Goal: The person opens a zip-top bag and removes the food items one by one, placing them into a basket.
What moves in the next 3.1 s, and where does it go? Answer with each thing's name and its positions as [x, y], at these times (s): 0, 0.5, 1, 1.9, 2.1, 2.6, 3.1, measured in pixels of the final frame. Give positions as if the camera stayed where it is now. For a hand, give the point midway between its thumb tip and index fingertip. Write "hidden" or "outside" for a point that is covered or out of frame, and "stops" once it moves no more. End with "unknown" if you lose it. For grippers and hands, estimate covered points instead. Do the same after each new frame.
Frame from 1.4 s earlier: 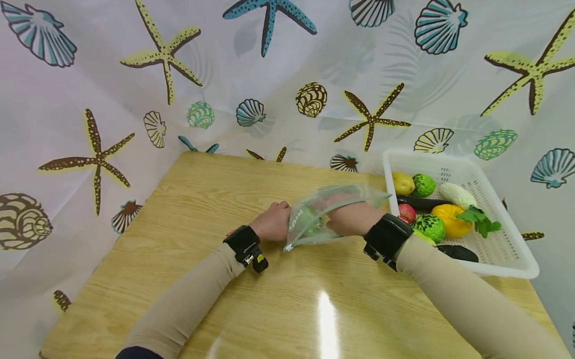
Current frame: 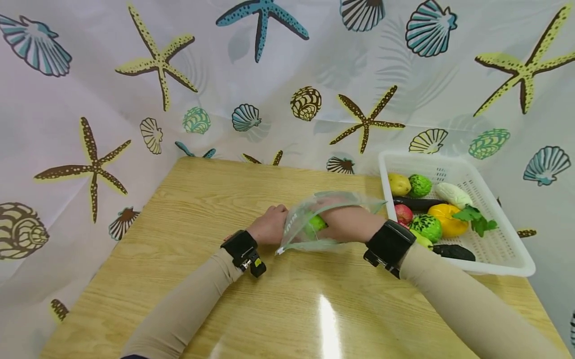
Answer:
green cabbage: [317, 223] [340, 219] [414, 208] [476, 233] stops
right hand: [310, 223] [339, 218] [412, 203] [467, 231] [467, 232] [458, 230] [445, 225]

